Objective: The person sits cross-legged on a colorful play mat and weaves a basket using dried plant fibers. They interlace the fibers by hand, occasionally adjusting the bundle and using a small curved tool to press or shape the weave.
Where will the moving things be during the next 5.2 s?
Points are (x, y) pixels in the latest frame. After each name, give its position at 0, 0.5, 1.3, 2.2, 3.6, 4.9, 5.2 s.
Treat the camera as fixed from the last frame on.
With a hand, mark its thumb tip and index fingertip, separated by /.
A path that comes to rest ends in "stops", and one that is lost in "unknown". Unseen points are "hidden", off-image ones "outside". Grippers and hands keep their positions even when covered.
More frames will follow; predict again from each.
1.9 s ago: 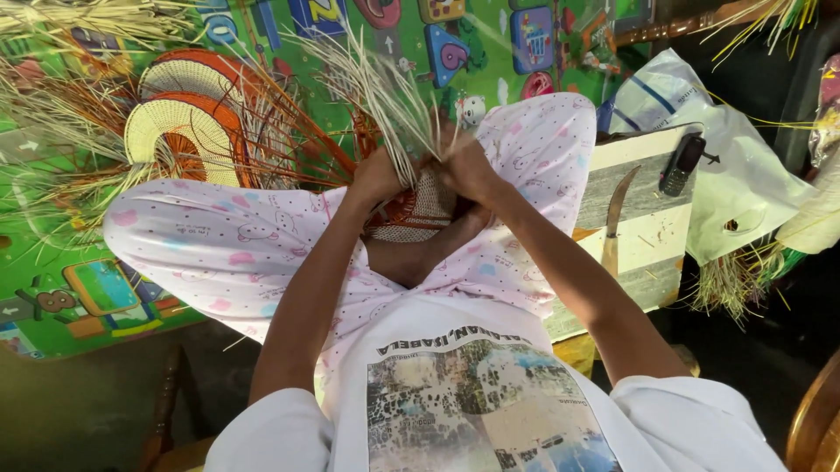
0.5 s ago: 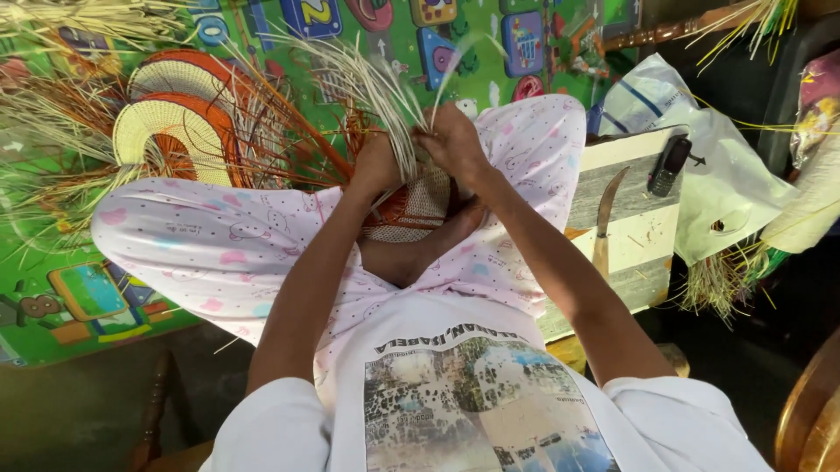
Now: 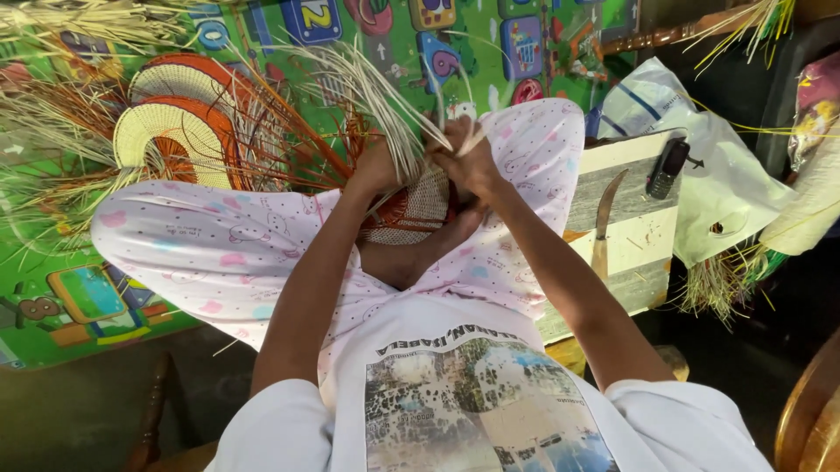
bundle of pale dried fibers: (388, 111) (386, 112) (386, 104) (387, 107) (388, 111) (388, 105) (387, 87)
left hand: (426, 168)/(413, 151) (430, 163)/(415, 147) (420, 155)/(406, 155) (425, 162)/(405, 166) (421, 152)/(404, 162) (404, 129)/(389, 138) (363, 108)/(367, 117)
right hand: (424, 151)/(437, 140) (423, 149)/(426, 151) (412, 134)/(415, 133) (426, 154)/(429, 149) (424, 141)/(426, 137) (413, 121)/(406, 115) (396, 155)/(392, 139)

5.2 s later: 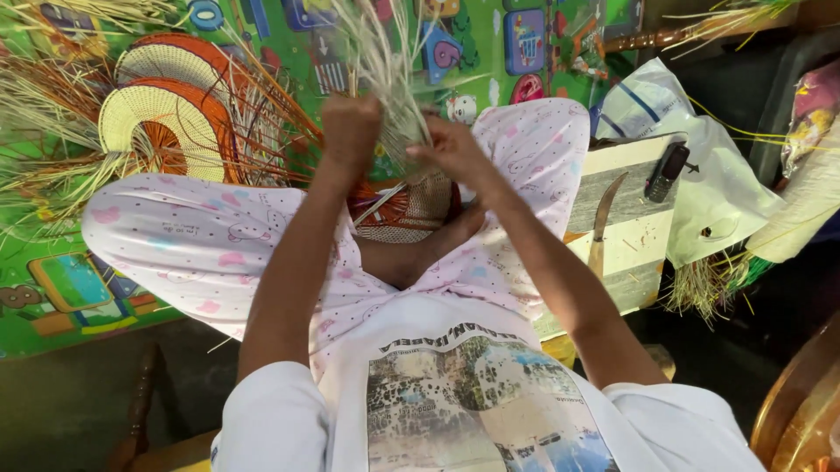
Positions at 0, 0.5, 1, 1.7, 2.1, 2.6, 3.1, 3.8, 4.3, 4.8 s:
bundle of pale dried fibers: (394, 92) (400, 123) (422, 165) (431, 181) (435, 180) (435, 180) (438, 182) (428, 180) stops
left hand: (367, 110)/(371, 120) (285, 18)/(281, 20) (354, 33)/outside (417, 148)/(421, 142) (428, 159)/(433, 157) (431, 160)/(434, 158) (431, 142)/(416, 143) (427, 153)/(416, 146) (419, 150)/(402, 142) (436, 156)/(412, 155)
right hand: (403, 163)/(399, 147) (487, 207)/(493, 206) (571, 362)/(544, 360) (479, 88)/(470, 97) (440, 148)/(436, 151) (430, 138)/(433, 156) (433, 136)/(430, 145) (450, 172)/(452, 175) (434, 145)/(439, 159) (444, 106)/(433, 117)

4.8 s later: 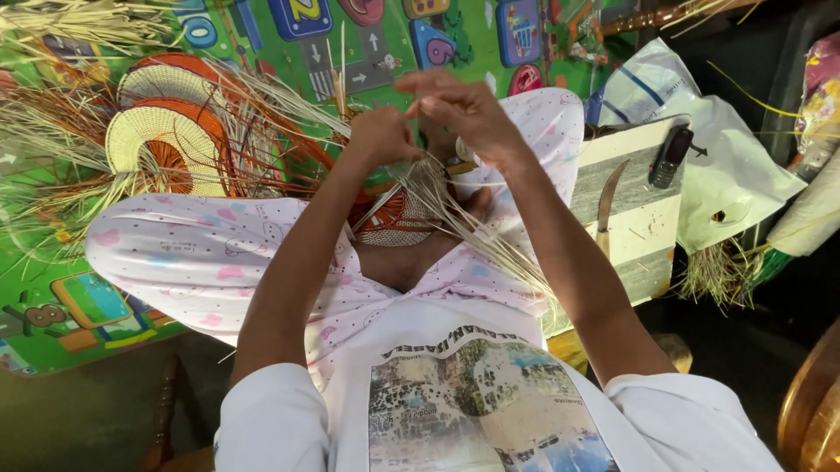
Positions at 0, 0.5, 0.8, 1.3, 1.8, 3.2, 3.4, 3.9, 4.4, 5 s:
partly woven cream and orange basket: (399, 214) (399, 211) (399, 213) (399, 213) (405, 216) (390, 221) (393, 225) (391, 222) (397, 228) (386, 225)
bundle of pale dried fibers: (424, 181) (425, 179) (426, 183) (427, 183) (424, 182) (414, 176) (419, 181) (420, 178) (420, 178) (406, 176)
left hand: (429, 155)/(405, 156) (420, 148)/(412, 143) (425, 150)/(406, 152) (434, 155)/(431, 135) (385, 201)/(385, 209) (370, 186)/(363, 191) (379, 199)/(372, 200) (319, 270)/(298, 277) (398, 210)/(397, 209) (371, 222)/(365, 227)
right hand: (425, 107)/(416, 118) (430, 132)/(425, 138) (426, 108)/(417, 114) (446, 78)/(443, 73) (430, 152)/(429, 150) (394, 177)/(386, 181) (398, 182)/(385, 183) (432, 155)/(421, 150) (402, 162)/(399, 159) (362, 156)/(378, 163)

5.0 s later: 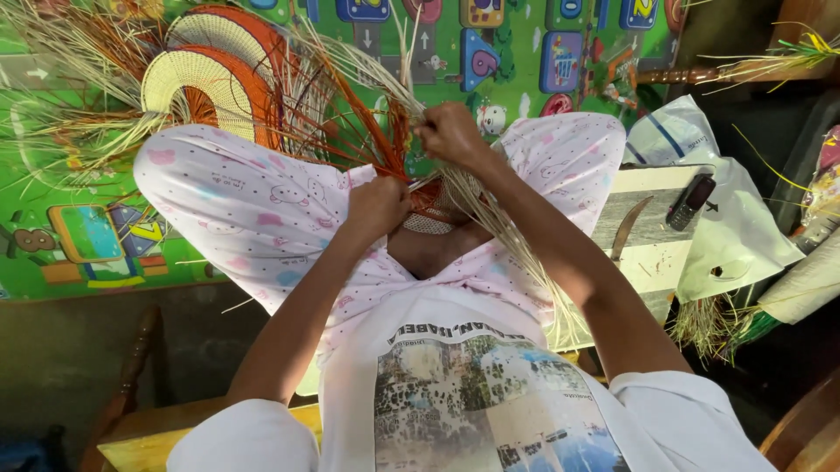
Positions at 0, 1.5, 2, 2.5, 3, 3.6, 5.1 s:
partly woven cream and orange basket: (428, 205) (435, 204) (434, 197) (450, 189) (440, 194) stops
bundle of pale dried fibers: (450, 164) (463, 173) (456, 161) (477, 134) (431, 90) (425, 95) (435, 104)
left hand: (409, 202)/(402, 205) (290, 312)/(284, 312) (419, 158)/(414, 165) (445, 159)/(444, 165) (435, 161)/(435, 160) (434, 159)/(440, 150) (450, 152)/(443, 147)
right hand: (416, 135)/(430, 145) (414, 216)/(396, 199) (471, 142)/(469, 142) (514, 47)/(498, 48) (438, 143)/(452, 131) (445, 164)/(455, 160) (455, 157)/(457, 140)

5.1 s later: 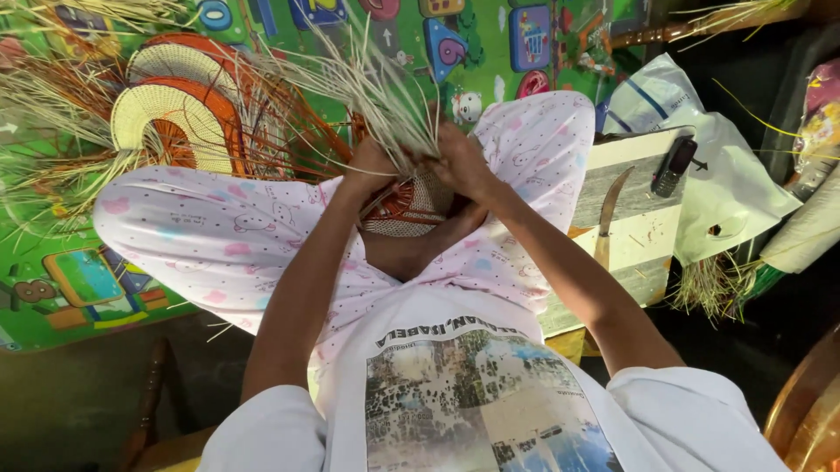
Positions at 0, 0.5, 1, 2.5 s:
right hand: (420, 162)/(419, 145) (420, 156)/(419, 141) (411, 144)/(412, 132) (428, 146)/(428, 141)

